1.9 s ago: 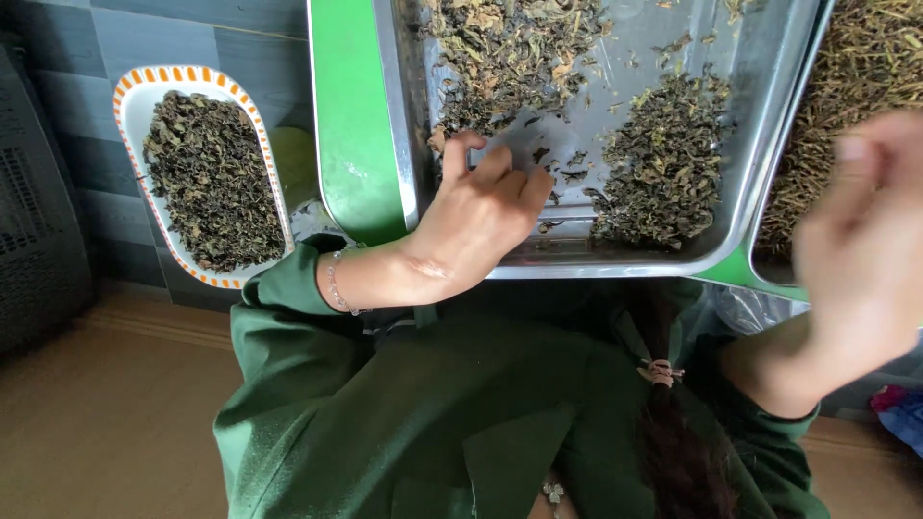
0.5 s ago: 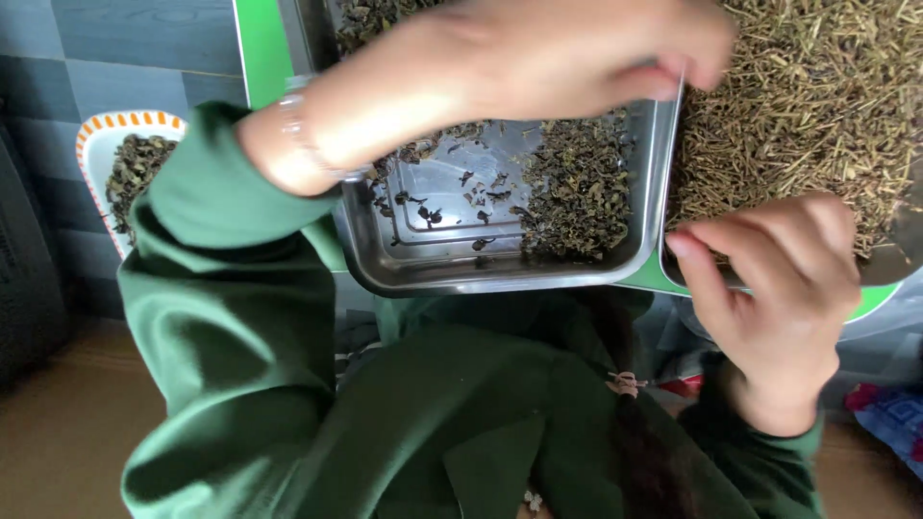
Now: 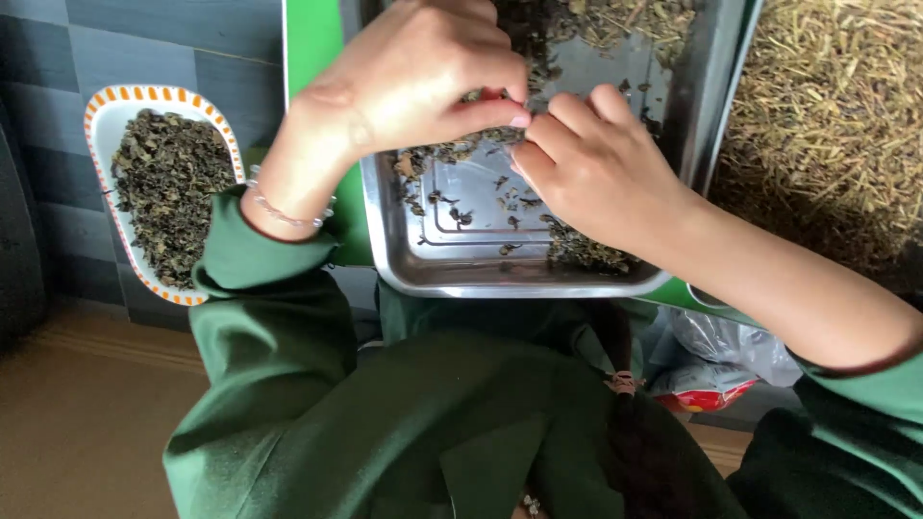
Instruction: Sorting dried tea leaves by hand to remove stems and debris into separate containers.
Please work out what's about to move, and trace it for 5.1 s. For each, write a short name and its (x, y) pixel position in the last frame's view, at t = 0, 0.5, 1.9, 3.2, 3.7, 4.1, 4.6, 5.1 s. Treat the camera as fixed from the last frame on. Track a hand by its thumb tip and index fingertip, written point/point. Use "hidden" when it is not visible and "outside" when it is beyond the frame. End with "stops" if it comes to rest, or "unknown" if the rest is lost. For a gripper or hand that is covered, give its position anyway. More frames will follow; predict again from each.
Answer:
left hand: (534, 119)/(500, 106) (530, 176)/(529, 138) (536, 164)/(522, 163) (540, 197)/(533, 206) (528, 201)/(515, 204) (529, 157)/(515, 157) (496, 76)/(495, 69) (501, 109)/(504, 107)
right hand: (533, 135)/(542, 154) (564, 160)/(570, 151) (555, 162)/(564, 158) (560, 201)/(571, 200) (783, 181)/(783, 192) (677, 168)/(673, 149) (529, 221)/(488, 125) (556, 181)/(549, 96)

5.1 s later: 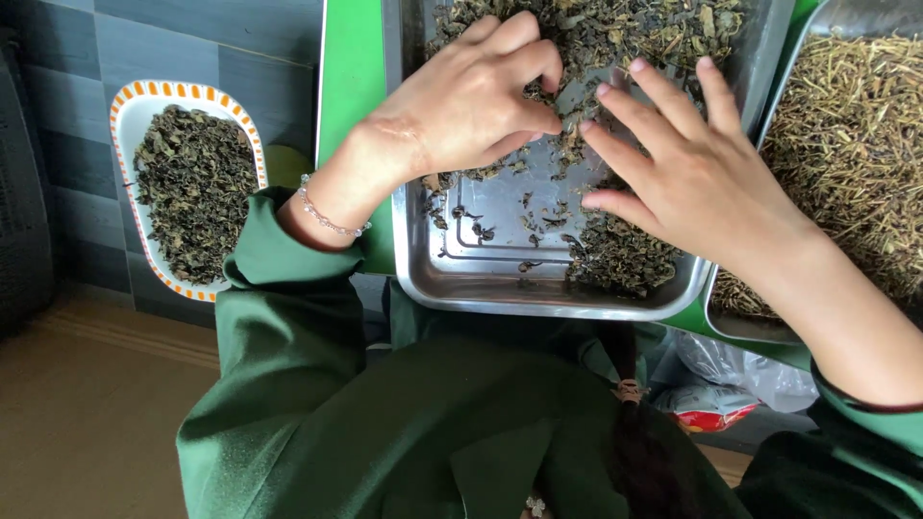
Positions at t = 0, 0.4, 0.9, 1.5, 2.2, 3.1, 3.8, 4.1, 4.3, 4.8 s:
left hand: (540, 134)/(545, 133) (545, 140)/(546, 147) (546, 143)/(547, 137) (571, 154)/(546, 142) (564, 132)/(561, 131) outside/(536, 14) (591, 168)/(573, 157) (572, 135)/(561, 137) (526, 130)/(524, 124) (538, 105)/(530, 112)
right hand: (589, 207)/(588, 125) (602, 133)/(603, 127) (604, 156)/(623, 158) (574, 185)/(583, 143) (586, 156)/(579, 149) (575, 180)/(580, 160) (584, 166)/(592, 158) (591, 142)/(592, 134) (578, 172)/(565, 147) (583, 160)/(588, 167)

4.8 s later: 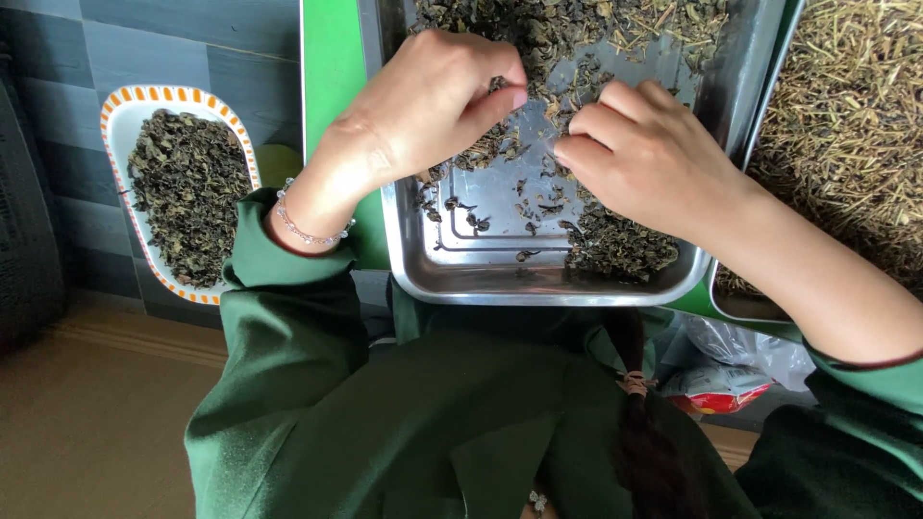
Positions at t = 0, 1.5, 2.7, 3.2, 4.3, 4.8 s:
small bunch of tea stems: hidden (509, 71) (533, 100) (511, 65) (533, 96) (533, 95)
left hand: (522, 90)/(514, 97) (466, 3)/(569, 8) (528, 32)/(603, 48) outside/(564, 6) (513, 25)/(597, 48) (512, 22)/(598, 47)
right hand: (574, 144)/(579, 151) (590, 122)/(583, 130) (669, 57)/(658, 49) (583, 97)/(581, 113) (617, 121)/(635, 99) (634, 101)/(651, 103)

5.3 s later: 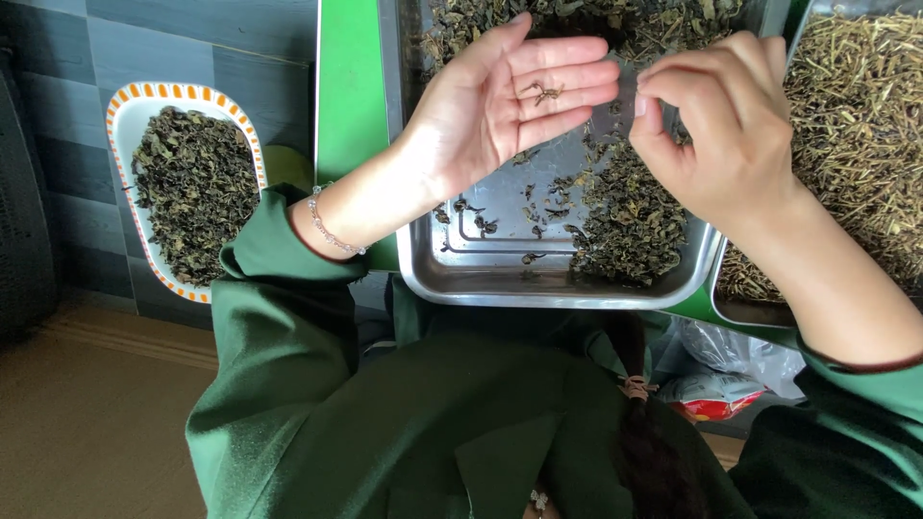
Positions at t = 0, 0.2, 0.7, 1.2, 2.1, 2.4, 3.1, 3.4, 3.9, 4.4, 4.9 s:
small bunch of tea stems: (542, 94) (556, 112) (566, 129) (538, 79) (536, 75) (540, 78) (543, 90) (545, 91) (563, 148) (509, 55) (504, 37)
left hand: (525, 20)/(605, 49) (544, 38)/(617, 75) (557, 54)/(625, 97) (510, 16)/(593, 22) (500, 12)/(590, 22) (512, 17)/(595, 27) (528, 24)/(604, 46) (531, 27)/(605, 47) (567, 78)/(616, 120) outside/(566, 2) (465, 2)/outside
right hand: (650, 81)/(649, 91) (620, 103)/(631, 108) (594, 154)/(613, 130) (623, 120)/(601, 123) (591, 115)/(609, 110) (616, 111)/(629, 113) (627, 76)/(630, 82) (644, 60)/(655, 75) (577, 146)/(585, 114) (523, 225)/(493, 153) (525, 232)/(489, 158)

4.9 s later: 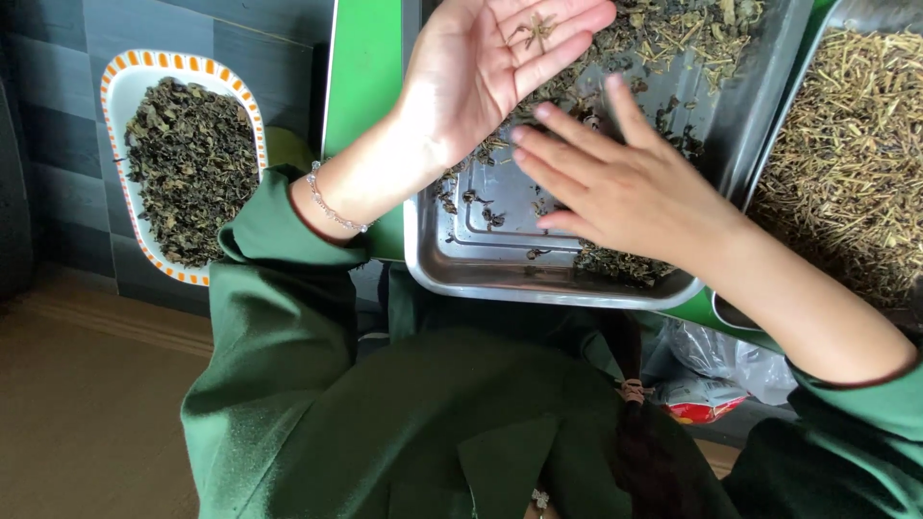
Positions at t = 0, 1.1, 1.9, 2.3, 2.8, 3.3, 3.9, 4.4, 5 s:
small bunch of tea stems: (538, 30) (545, 37) (547, 36) (545, 37) (546, 37) (579, 106) (546, 54) stops
left hand: outside outside outside outside outside (578, 32)/(630, 75) (531, 3)/(607, 9) outside/(594, 1) outside/(596, 6)
right hand: (538, 230)/(507, 153) (588, 213)/(576, 164) (593, 130)/(603, 129) (586, 145)/(564, 133) (598, 143)/(591, 143) (610, 102)/(608, 95) (659, 61)/(654, 62) (592, 144)/(602, 108) (606, 145)/(592, 134)

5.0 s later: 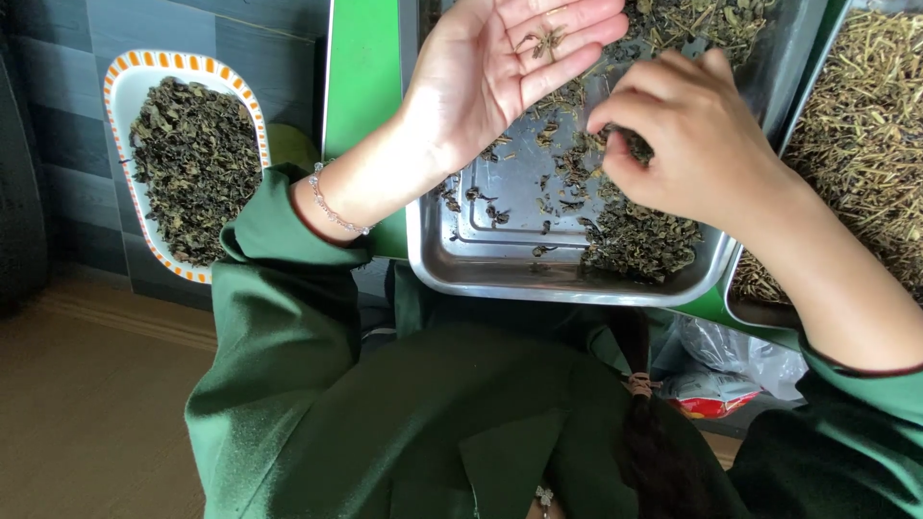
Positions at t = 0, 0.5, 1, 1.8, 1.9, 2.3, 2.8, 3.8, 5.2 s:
small bunch of tea stems: (545, 43) (548, 40) (546, 41) (545, 41) (544, 42) (547, 42) (581, 120) (543, 42) (552, 54)
left hand: outside outside outside outside outside outside (581, 31)/(639, 88) outside outside/(608, 11)
right hand: (609, 138)/(594, 128) (590, 125)/(606, 99) (601, 110)/(597, 94) (623, 80)/(614, 61) (612, 98)/(603, 91) (607, 112)/(623, 111) (607, 119)/(618, 108) (598, 109)/(621, 106) (576, 141)/(573, 137)

